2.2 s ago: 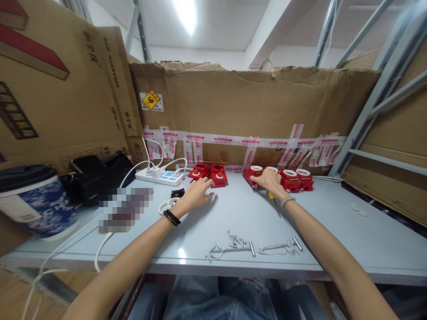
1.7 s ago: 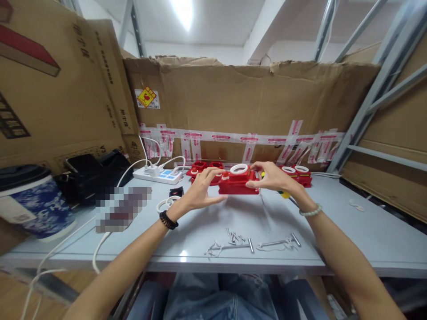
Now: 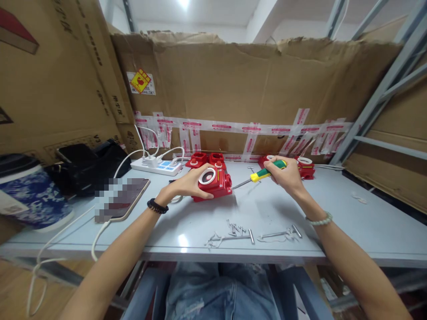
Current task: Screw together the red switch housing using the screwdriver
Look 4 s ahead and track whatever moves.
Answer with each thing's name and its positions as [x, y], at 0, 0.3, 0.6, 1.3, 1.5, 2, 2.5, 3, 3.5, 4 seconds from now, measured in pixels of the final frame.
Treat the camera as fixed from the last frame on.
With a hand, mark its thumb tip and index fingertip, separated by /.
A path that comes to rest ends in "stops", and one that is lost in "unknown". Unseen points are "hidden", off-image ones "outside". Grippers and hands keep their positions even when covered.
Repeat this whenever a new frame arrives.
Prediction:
red switch housing with white ring: [213, 181] [213, 181] [213, 181] [209, 178] [208, 176] [209, 177] [210, 177] [218, 178] [221, 178] [222, 180]
green and yellow screwdriver: [262, 173] [262, 172] [262, 172] [255, 172] [254, 171] [255, 172] [260, 172] [280, 181] [256, 184] [257, 185]
left hand: [213, 197]/[216, 172] [214, 196]/[216, 171] [214, 196]/[216, 171] [209, 193]/[213, 170] [208, 191]/[210, 168] [209, 192]/[211, 169] [209, 191]/[212, 169] [216, 193]/[221, 167] [220, 192]/[224, 167] [220, 193]/[224, 169]
right hand: [264, 163]/[268, 169] [267, 160]/[270, 168] [266, 161]/[270, 168] [259, 166]/[262, 167] [259, 172]/[260, 167] [260, 172]/[263, 168] [264, 163]/[267, 164] [270, 157]/[270, 154] [239, 182]/[241, 189] [241, 186]/[241, 188]

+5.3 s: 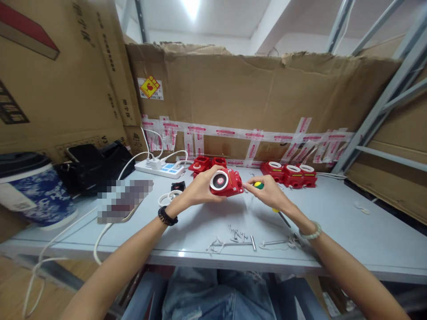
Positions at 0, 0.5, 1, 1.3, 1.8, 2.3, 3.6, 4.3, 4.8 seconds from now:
red switch housing with white ring: [225, 183] [225, 181] [227, 184] [226, 183] [226, 186] [215, 175] [217, 179] stops
green and yellow screwdriver: [268, 200] [269, 201] [268, 201] [268, 201] [269, 199] [285, 187] [265, 203] [289, 209] [290, 222]
metal T-pin with chain: hidden hidden hidden hidden hidden [250, 181] [261, 219] [275, 220] [273, 223]
left hand: [225, 198]/[228, 173] [225, 197]/[227, 170] [226, 200]/[229, 173] [226, 199]/[228, 173] [226, 202]/[228, 176] [215, 190]/[215, 169] [216, 193]/[217, 173] stops
right hand: [245, 184]/[245, 192] [244, 185]/[246, 194] [244, 182]/[248, 187] [245, 185]/[248, 189] [249, 183]/[249, 186] [260, 172]/[263, 176] [264, 210]/[261, 210] [291, 217]/[288, 212] [289, 253]/[272, 223]

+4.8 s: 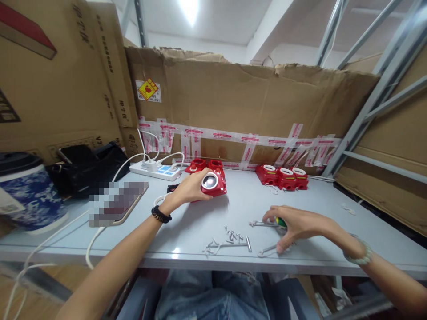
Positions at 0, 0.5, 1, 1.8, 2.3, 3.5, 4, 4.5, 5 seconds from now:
red switch housing with white ring: [213, 182] [213, 183] [214, 184] [221, 203] stops
green and yellow screwdriver: [283, 222] [281, 223] [279, 229] [264, 174] [250, 183] [243, 181] [246, 184] [243, 183] [242, 185]
metal T-pin with chain: [267, 224] [266, 233] [264, 235] [269, 241] stops
left hand: [213, 197]/[213, 178] [212, 197]/[213, 178] [212, 198]/[213, 180] [223, 215]/[228, 189] [229, 215]/[231, 192] stops
right hand: [282, 251]/[266, 224] [278, 235]/[275, 232] [275, 230]/[271, 234] [258, 144]/[258, 160] [254, 150]/[253, 168] [234, 163]/[247, 172] [238, 176]/[250, 175] [245, 179]/[242, 176] [241, 182]/[234, 176]

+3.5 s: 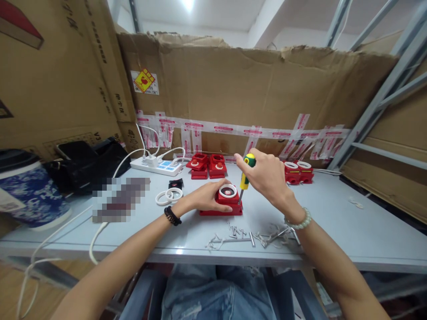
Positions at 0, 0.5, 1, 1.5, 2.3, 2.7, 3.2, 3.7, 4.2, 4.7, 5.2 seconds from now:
right hand: [236, 156]/[250, 166] [241, 170]/[253, 169] [249, 173]/[245, 170] [244, 177]/[237, 170] [244, 166]/[243, 164] [239, 165]/[246, 163] [245, 171]/[242, 164] [244, 177]/[241, 162] [240, 169]/[244, 158] [241, 170]/[245, 159] [245, 174]/[241, 162]

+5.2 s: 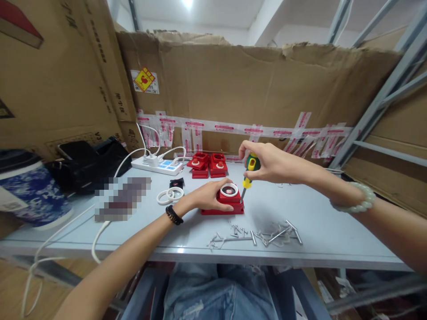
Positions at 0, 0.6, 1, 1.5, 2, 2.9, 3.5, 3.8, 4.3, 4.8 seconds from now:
green and yellow screwdriver: [250, 175] [252, 177] [251, 181] [250, 163] [248, 164] [244, 165] stops
left hand: [233, 211]/[235, 185] [233, 210]/[236, 182] [244, 227]/[237, 220] [232, 207]/[234, 179] [230, 211]/[233, 188] stops
right hand: [247, 173]/[243, 161] [251, 171]/[247, 163] [250, 175]/[247, 167] [251, 158]/[249, 152] [248, 159]/[247, 154] [238, 159]/[243, 160] [244, 160]/[241, 158] [252, 163]/[239, 161] [246, 162]/[242, 157] [243, 162]/[238, 155]

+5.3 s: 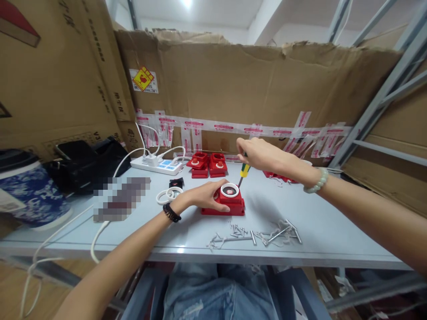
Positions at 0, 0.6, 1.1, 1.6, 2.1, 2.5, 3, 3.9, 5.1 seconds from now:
right hand: [241, 156]/[241, 156] [240, 158]/[235, 150] [240, 157]/[242, 155] [242, 165]/[236, 155] [243, 165]/[238, 154] [241, 163]/[240, 158] [242, 152]/[244, 146] [240, 156]/[241, 145] [247, 153]/[246, 142]

